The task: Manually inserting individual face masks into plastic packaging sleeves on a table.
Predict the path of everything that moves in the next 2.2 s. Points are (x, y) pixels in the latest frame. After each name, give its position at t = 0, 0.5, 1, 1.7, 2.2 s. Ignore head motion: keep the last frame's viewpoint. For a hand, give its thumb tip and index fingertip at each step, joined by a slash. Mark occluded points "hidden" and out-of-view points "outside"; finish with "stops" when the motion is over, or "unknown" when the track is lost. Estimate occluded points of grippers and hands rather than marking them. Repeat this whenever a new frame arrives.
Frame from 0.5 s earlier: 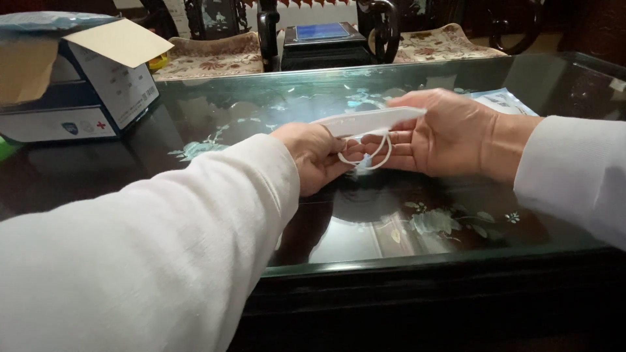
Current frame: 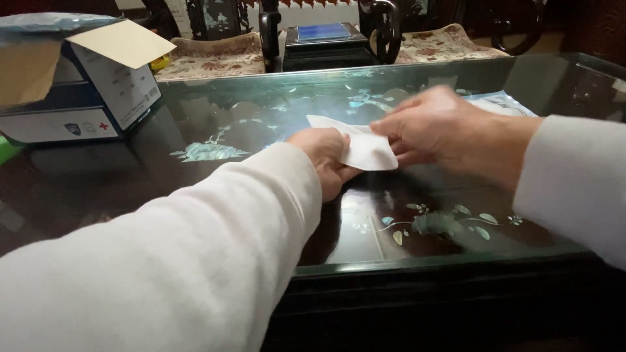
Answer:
white folded face mask: (360, 145) (361, 146) (400, 136) hidden hidden
blue and white plastic mask sleeve: (499, 105) (444, 122) (425, 125) (411, 156) (392, 161)
left hand: (348, 132)/(349, 140) (350, 141)/(356, 141) (387, 137)/(381, 128) (380, 137)/(365, 138) (375, 141)/(350, 147)
right hand: (370, 129)/(379, 123) (435, 131)/(448, 122) (441, 110)/(433, 122) (375, 138)/(370, 148) (388, 138)/(383, 123)

